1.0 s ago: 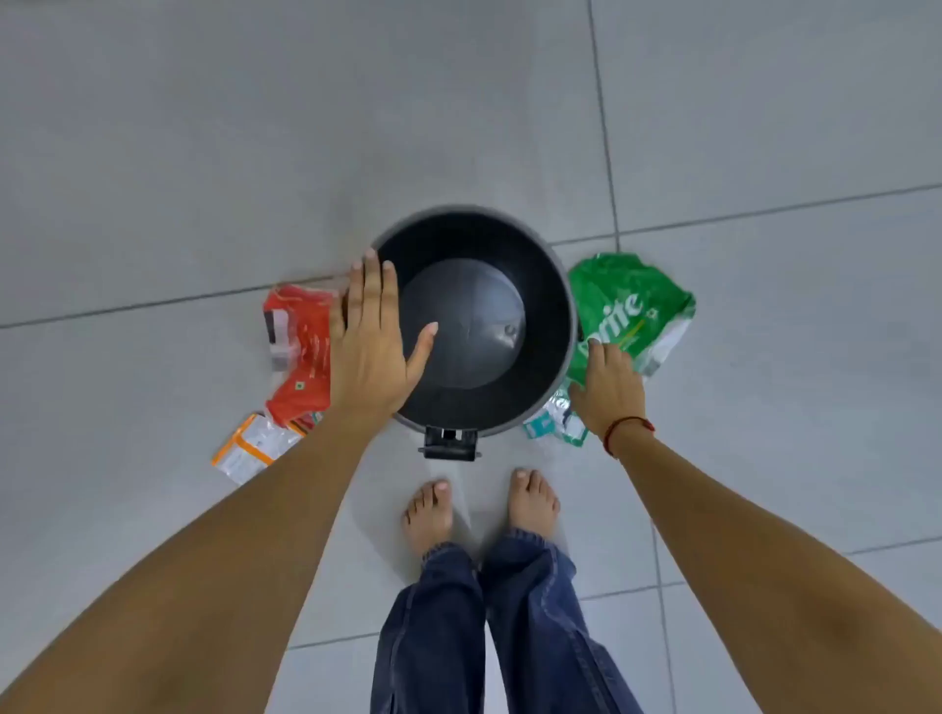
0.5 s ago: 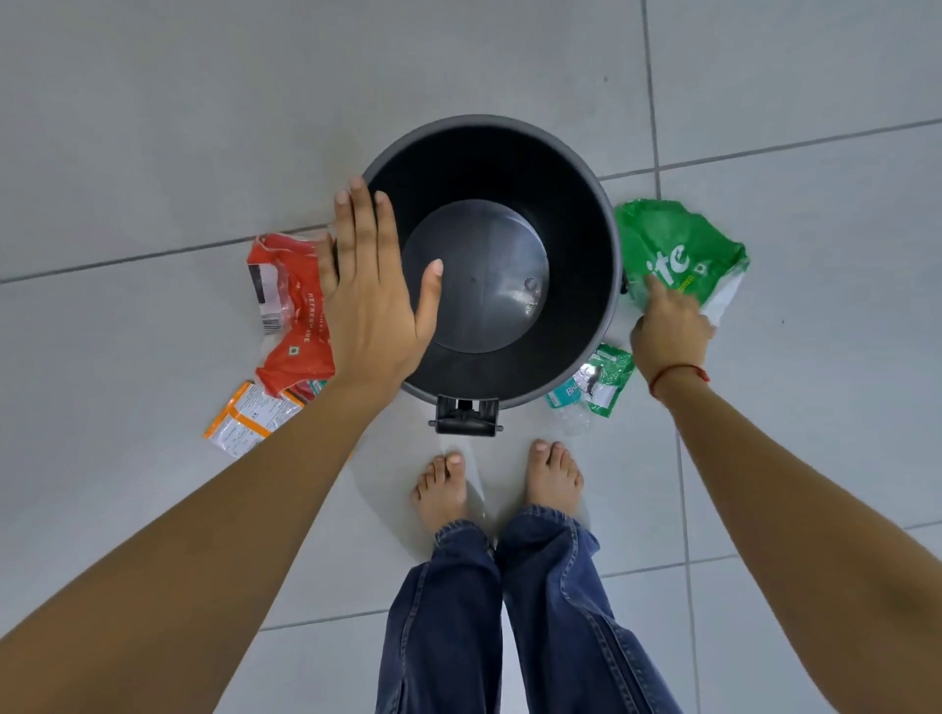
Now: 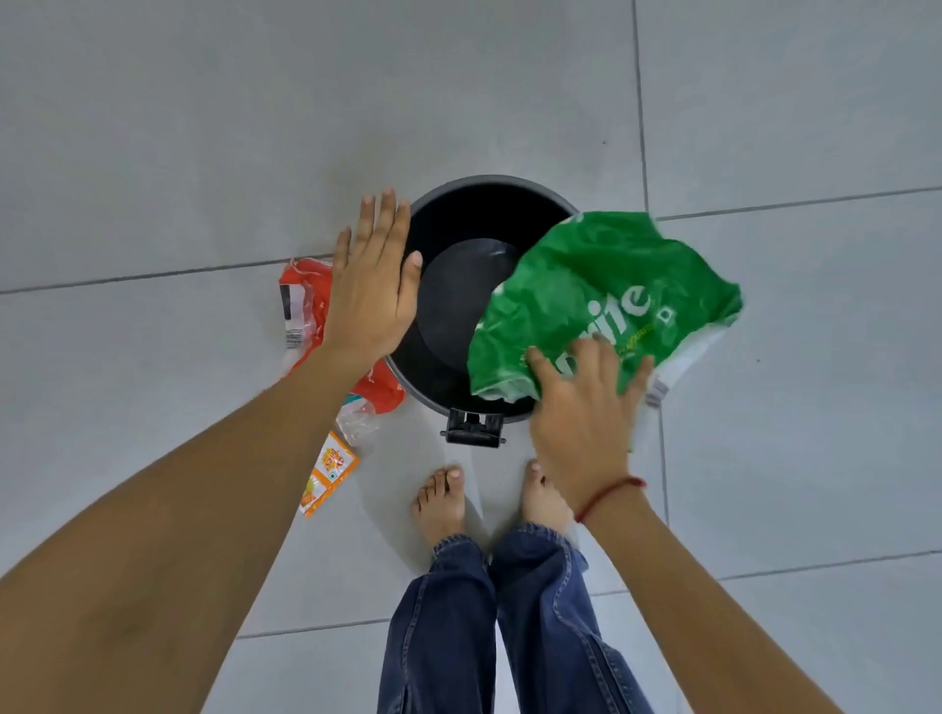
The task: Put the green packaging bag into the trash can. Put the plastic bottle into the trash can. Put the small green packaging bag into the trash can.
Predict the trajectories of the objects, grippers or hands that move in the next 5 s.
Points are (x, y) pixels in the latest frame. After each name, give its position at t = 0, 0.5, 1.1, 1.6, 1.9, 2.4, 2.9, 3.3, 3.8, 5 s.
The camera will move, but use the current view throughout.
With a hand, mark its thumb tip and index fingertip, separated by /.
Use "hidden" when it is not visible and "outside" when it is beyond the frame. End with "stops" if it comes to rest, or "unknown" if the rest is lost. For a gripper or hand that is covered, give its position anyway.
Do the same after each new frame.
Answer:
large green Sprite bag: (603, 306) (510, 305) (499, 314) stops
clear plastic bottle with teal label: (561, 416) (561, 416) (561, 416) (607, 355) (647, 303) (500, 330) (500, 330) hidden hidden hidden
small green and silver packet: (587, 408) (587, 408) (587, 408) (587, 408) (587, 408) (587, 408) (681, 314) (489, 307) (479, 298) (479, 298)
clear plastic bottle with teal label: (353, 414) (353, 414) (353, 414) (353, 414) (353, 414) (353, 414) hidden hidden hidden (467, 330)
left hand: (413, 251)/(399, 201) (425, 259)/(405, 212) (439, 266)/(411, 213) (439, 265)/(411, 210) (434, 264)/(412, 210) (428, 263)/(411, 210) (434, 265)/(411, 212) (440, 271)/(413, 213) (305, 308)/(265, 287) (518, 355)/(417, 315)
right hand: (560, 403)/(540, 355) (457, 349)/(442, 316) (641, 366)/(652, 347) (567, 385)/(585, 383) (561, 353)/(615, 338) (567, 400)/(605, 363) (686, 328)/(695, 327) (488, 309)/(525, 255) (537, 266)/(573, 215) (555, 262)/(615, 211)

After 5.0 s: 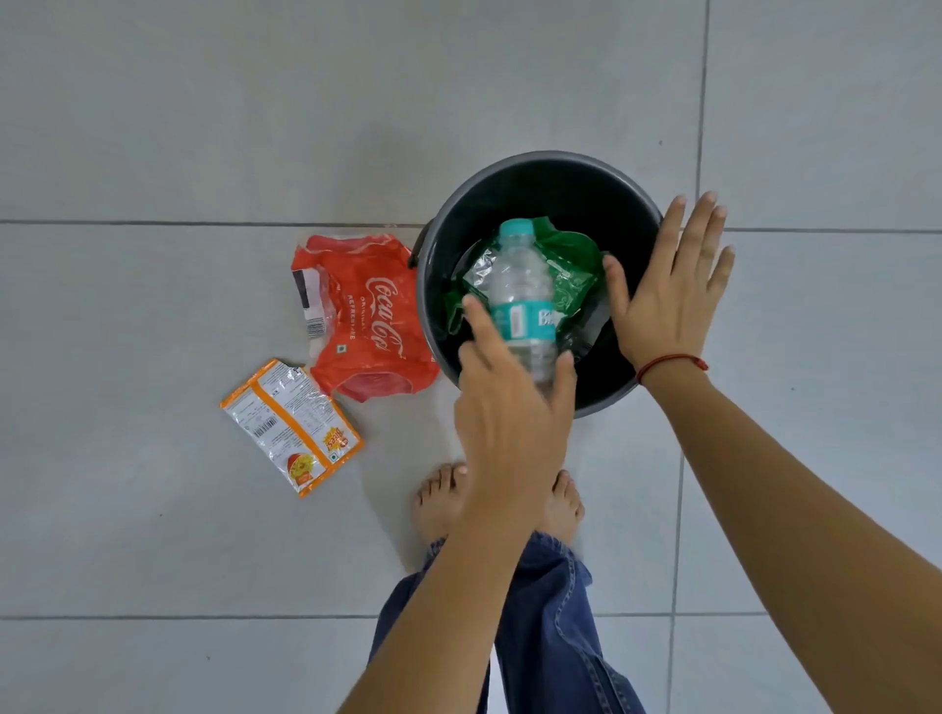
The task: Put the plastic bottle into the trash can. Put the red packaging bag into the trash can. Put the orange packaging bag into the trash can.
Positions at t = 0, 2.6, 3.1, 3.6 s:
orange and white packet: (293, 425) (293, 425) (339, 363) (539, 232)

